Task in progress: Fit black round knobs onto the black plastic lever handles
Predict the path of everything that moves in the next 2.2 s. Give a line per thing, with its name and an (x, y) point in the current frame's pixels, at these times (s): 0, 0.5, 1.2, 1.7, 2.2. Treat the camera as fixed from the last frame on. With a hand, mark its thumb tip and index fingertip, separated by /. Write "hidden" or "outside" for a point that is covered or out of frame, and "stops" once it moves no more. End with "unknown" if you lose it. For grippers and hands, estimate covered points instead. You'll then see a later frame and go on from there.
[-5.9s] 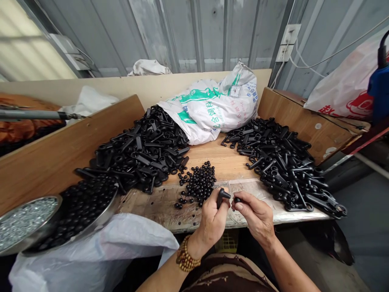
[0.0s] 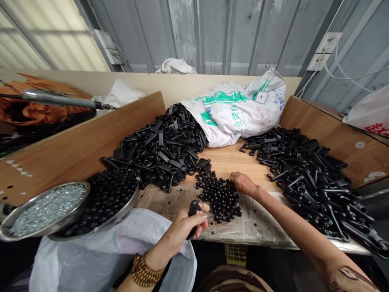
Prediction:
black plastic lever handle: (193, 214) (210, 213) (232, 212) (246, 216) (244, 218)
black round knob: hidden hidden (248, 214) (264, 219) (257, 218)
right hand: (234, 181)/(232, 185) (249, 206)/(245, 206) (247, 217)/(245, 217) (267, 221)/(261, 214) (261, 221)/(255, 216)

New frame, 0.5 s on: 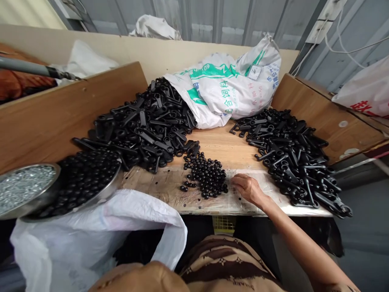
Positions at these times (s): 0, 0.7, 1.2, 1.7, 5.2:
black plastic lever handle: (195, 191) (217, 189) (231, 192) (229, 194) hidden
black round knob: hidden (233, 190) (246, 193) (240, 192) hidden
right hand: (235, 184)/(230, 184) (232, 193)/(230, 194) (248, 195)/(243, 189) (243, 195)/(238, 191) unknown

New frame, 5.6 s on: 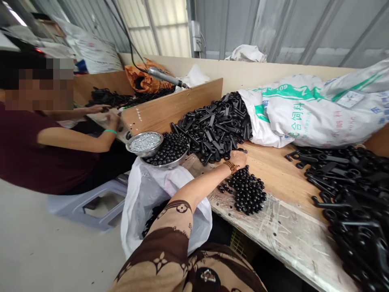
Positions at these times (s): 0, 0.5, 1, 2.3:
black plastic lever handle: (241, 151) (237, 155) (206, 160) (255, 204)
left hand: (249, 162)/(245, 158) (238, 161)/(235, 162) (212, 164)/(213, 162) (256, 203)/(264, 201)

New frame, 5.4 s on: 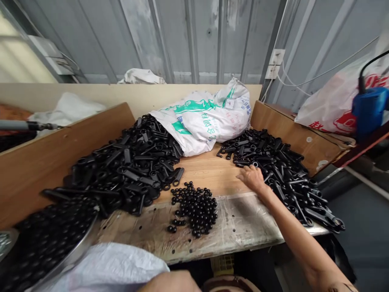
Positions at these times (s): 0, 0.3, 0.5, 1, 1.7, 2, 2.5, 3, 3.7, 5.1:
black plastic lever handle: (178, 176) (178, 176) (180, 175) (186, 173) (187, 201) (202, 210) (224, 215) (224, 216) (227, 218) hidden
black round knob: hidden hidden hidden hidden hidden (219, 203) (239, 217) (235, 219) (237, 219) hidden
right hand: (239, 177)/(243, 177) (242, 176)/(247, 176) (229, 184)/(229, 182) (221, 202)/(219, 204) (218, 200)/(214, 203) (221, 204)/(215, 201) (242, 218)/(236, 213) (238, 218)/(233, 216) (239, 221)/(236, 224) (216, 200)/(215, 199)

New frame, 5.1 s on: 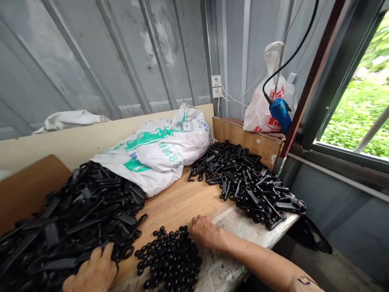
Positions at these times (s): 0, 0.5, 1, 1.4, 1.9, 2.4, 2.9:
black plastic lever handle: hidden hidden hidden (181, 258) (182, 286) (187, 286) outside
black round knob: hidden (184, 229) (190, 225) (195, 243) (199, 267) (207, 273) (217, 279)
right hand: (196, 236)/(194, 235) (190, 241)/(188, 238) (191, 223)/(192, 225) (197, 244)/(191, 241) (204, 273)/(196, 266) outside (221, 287)/(214, 271)

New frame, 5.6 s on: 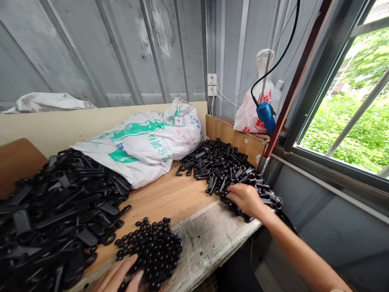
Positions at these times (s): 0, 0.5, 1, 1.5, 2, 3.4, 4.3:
black plastic lever handle: hidden hidden (65, 270) outside (105, 283) (184, 255) (189, 258)
black round knob: hidden hidden hidden hidden (182, 243) (199, 248) (196, 258)
right hand: (229, 194)/(227, 193) (186, 241)/(185, 244) (181, 244)/(181, 246) (184, 242)/(185, 244) (183, 249)/(180, 243) (202, 250)/(197, 245) (197, 255)/(193, 257)

